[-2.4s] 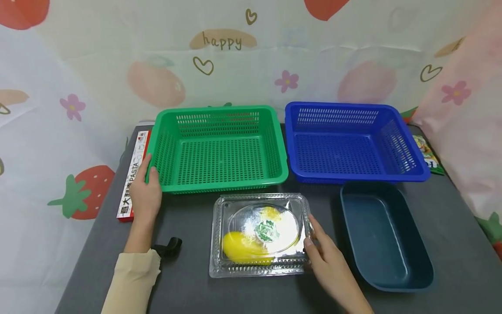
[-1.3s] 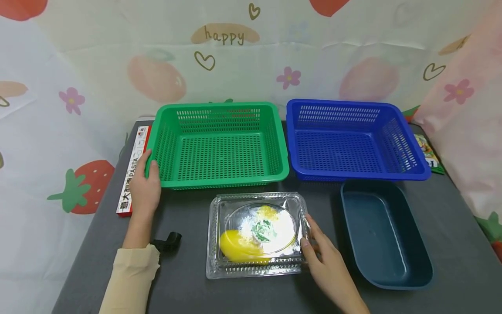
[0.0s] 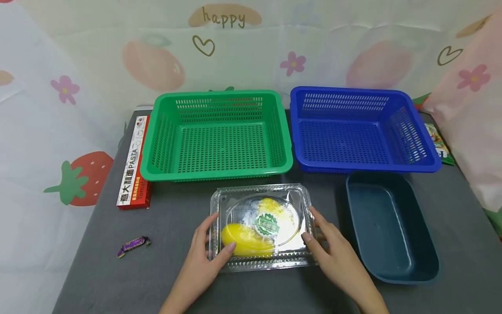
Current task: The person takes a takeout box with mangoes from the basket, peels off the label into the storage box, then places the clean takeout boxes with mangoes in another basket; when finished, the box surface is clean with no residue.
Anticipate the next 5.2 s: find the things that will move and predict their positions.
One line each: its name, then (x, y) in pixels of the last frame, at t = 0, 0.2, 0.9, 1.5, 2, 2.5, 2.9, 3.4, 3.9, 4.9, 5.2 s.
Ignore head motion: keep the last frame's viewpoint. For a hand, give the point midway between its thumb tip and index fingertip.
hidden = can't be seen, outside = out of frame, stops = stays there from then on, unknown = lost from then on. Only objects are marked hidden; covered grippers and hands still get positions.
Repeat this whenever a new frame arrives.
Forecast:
right hand: (300, 214) (302, 206) (254, 214) (252, 217) (252, 218) (252, 218) (252, 220) (252, 220) (251, 218) stops

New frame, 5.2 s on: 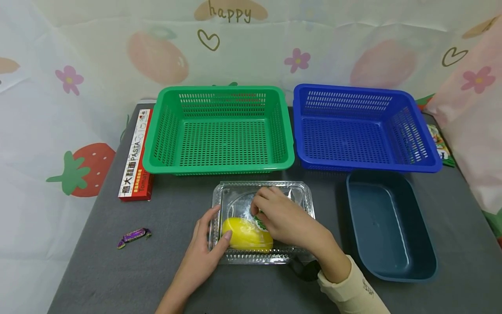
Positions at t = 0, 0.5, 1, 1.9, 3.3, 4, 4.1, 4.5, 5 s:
round green and white sticker label: (262, 223) (264, 224) (268, 223) (307, 213) (365, 229) stops
right hand: (252, 211) (256, 212) (261, 213) (302, 199) (354, 214) (351, 213) (350, 214) (354, 209) (397, 168)

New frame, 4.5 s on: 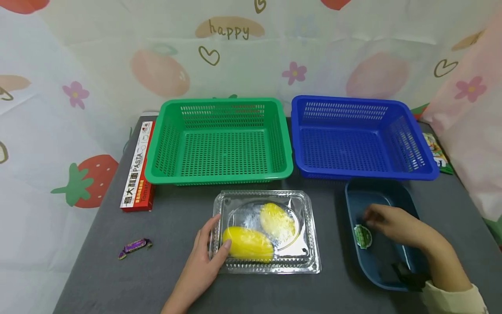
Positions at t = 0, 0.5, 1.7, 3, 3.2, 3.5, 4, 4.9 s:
clear plastic takeout box with mangoes: (265, 232) (265, 232) (265, 232) (271, 246) (280, 247) (292, 236) (310, 184) (365, 135)
left hand: (225, 221) (226, 222) (224, 222) (224, 219) (226, 215) (234, 198) (252, 154) (314, 118)
right hand: (354, 216) (394, 176) (402, 146) (403, 145) (403, 145) (403, 144) (403, 144) (415, 142)

